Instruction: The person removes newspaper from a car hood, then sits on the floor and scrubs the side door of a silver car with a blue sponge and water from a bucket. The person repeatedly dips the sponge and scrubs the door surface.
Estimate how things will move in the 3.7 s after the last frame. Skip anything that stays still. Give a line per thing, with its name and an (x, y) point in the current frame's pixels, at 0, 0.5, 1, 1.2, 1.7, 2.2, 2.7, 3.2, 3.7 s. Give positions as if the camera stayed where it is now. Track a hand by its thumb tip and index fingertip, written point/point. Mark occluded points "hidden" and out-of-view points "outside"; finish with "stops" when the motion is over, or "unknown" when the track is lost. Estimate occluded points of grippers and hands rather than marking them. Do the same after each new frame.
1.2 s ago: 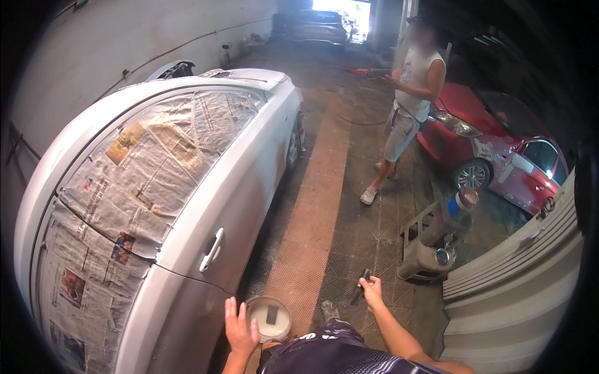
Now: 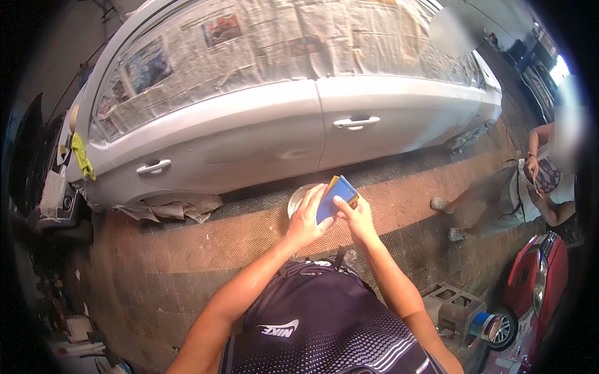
blue and yellow flat pad stack: (336, 198) (296, 196) (297, 197) (305, 200) (285, 211) (204, 267) (275, 178) (288, 180) (269, 204)
left hand: (333, 219)/(324, 186) (295, 218)/(284, 187) (292, 219)/(281, 188) (297, 223)/(285, 187) (278, 226)/(274, 206) (204, 274)/(197, 270) (272, 191)/(270, 173) (277, 187)/(288, 169) (258, 211)/(272, 181)
right hand: (336, 199)/(337, 190) (294, 198)/(300, 189) (292, 199)/(299, 190) (301, 201)/(307, 192) (317, 219)/(316, 215) (365, 313)/(368, 317) (369, 262)/(378, 263) (292, 233)/(301, 238) (273, 204)/(274, 201)

